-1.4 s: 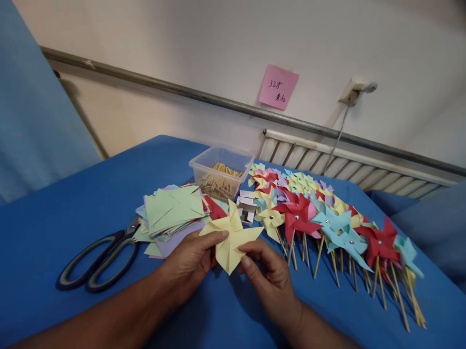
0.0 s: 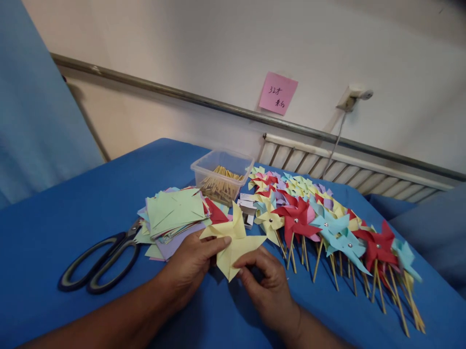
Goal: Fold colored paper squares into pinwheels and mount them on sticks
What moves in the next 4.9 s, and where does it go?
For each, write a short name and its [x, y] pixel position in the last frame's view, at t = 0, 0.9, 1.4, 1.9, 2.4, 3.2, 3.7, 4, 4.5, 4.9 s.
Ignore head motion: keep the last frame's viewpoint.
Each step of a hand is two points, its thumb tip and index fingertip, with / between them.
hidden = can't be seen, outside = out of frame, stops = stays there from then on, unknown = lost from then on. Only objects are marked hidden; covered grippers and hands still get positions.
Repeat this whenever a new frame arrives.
yellow paper pinwheel: [234, 241] [239, 247] [239, 247] [238, 248] [237, 248] [246, 255] [231, 235] [218, 217] [221, 223] [221, 225]
left hand: [235, 238]/[238, 232] [244, 250]/[242, 244] [247, 255]/[243, 245] [245, 252]/[241, 246] [245, 254]/[240, 247] [247, 263]/[243, 259] [235, 237]/[229, 238] [221, 216]/[218, 217] [224, 221]/[221, 223] [225, 224]/[221, 226]
right hand: [241, 270]/[235, 269] [244, 253]/[249, 263] [242, 254]/[250, 266] [241, 255]/[249, 267] [242, 255]/[248, 259] [245, 260]/[250, 245] unknown

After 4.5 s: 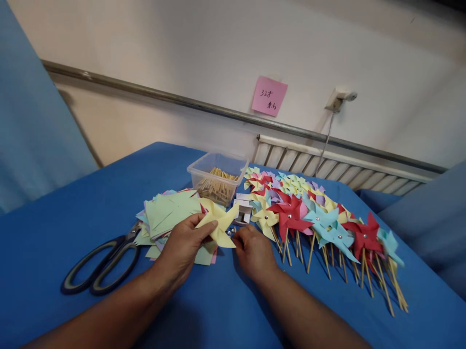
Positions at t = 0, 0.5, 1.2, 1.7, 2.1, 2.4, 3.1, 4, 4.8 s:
yellow paper pinwheel: [218, 222] [219, 224] [219, 223] [220, 224] [221, 225] [228, 232] [228, 235] [231, 236] [232, 238]
left hand: [221, 220]/[218, 222] [223, 222]/[218, 225] [222, 220]/[218, 222] [222, 222]/[219, 224] [222, 223]/[218, 226] [230, 231]/[223, 236] [231, 236]/[226, 242] [228, 241]/[230, 244] [229, 244]/[234, 246]
right hand: [236, 240]/[232, 241] [238, 247]/[233, 249] [239, 250]/[235, 249] [241, 249]/[234, 250] [241, 242]/[238, 246] [234, 240]/[233, 242] [235, 241]/[234, 243] [237, 243]/[235, 246] [239, 244]/[235, 249]

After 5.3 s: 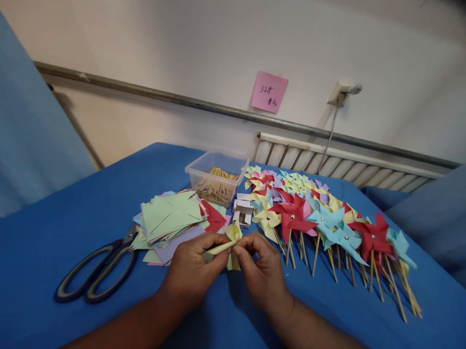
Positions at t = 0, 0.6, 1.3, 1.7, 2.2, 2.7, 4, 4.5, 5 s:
yellow paper pinwheel: [231, 243] [231, 244] [231, 244] [232, 243] [233, 246] [237, 248] [221, 229] stops
wooden stick: [232, 248] [232, 248] [232, 248] [232, 248] [232, 248] [232, 248] [232, 248] [244, 243] [238, 269]
left hand: [230, 249]/[234, 250] [229, 250]/[235, 251] [234, 246]/[234, 247] [233, 246]/[234, 250] [237, 247]/[235, 252] [233, 254]/[234, 252] [225, 228]/[223, 237] unknown
right hand: [238, 250]/[235, 255] [237, 248]/[237, 255] [236, 247]/[237, 250] [237, 246]/[238, 249] [238, 245]/[237, 234] [238, 252]/[238, 256] [254, 239]/[250, 224] [253, 248]/[247, 243] [230, 250]/[232, 256]

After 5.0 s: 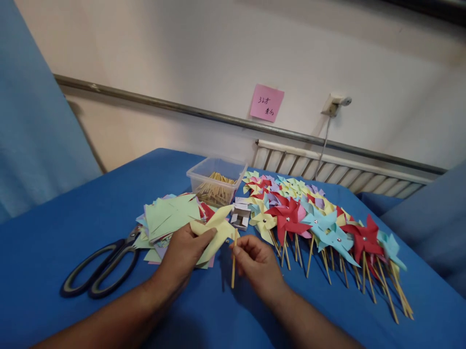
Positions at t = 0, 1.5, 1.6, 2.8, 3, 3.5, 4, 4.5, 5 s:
yellow paper pinwheel: [217, 230] [221, 240] stops
wooden stick: [234, 260] [228, 266] [228, 267] [229, 268] [229, 268] [229, 267] [243, 254] [241, 250] [226, 254]
left hand: [221, 229]/[216, 233] [229, 242]/[228, 242] [229, 243]/[228, 242] [228, 239]/[226, 241] [228, 240]/[227, 240] [228, 241]/[228, 240] [229, 238]/[227, 237] stops
right hand: [228, 248]/[230, 255] [225, 253]/[227, 259] [225, 252]/[227, 259] [225, 256]/[229, 261] [224, 257]/[229, 262] [223, 257]/[228, 261] [242, 243]/[242, 253] [237, 248]/[241, 253] [227, 256]/[227, 262]

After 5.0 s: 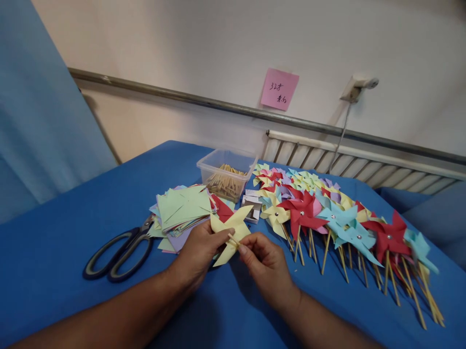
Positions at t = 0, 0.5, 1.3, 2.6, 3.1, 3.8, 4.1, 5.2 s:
wooden stick: [237, 245] [247, 249] [240, 242] [241, 239] stops
right hand: [238, 247]/[238, 253] [245, 234]/[241, 246] [240, 241]/[241, 249] [241, 240]/[244, 248] stops

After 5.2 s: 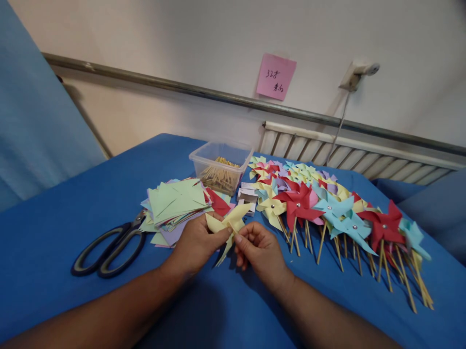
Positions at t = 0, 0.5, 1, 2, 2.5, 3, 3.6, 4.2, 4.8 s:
left hand: [234, 230]/[226, 230] [233, 231]/[226, 230] [233, 228]/[224, 230] [236, 226]/[227, 231] [235, 228]/[226, 230] [236, 228]/[226, 231] [236, 229]/[226, 230] [235, 230]/[226, 230] [238, 229]/[230, 219]

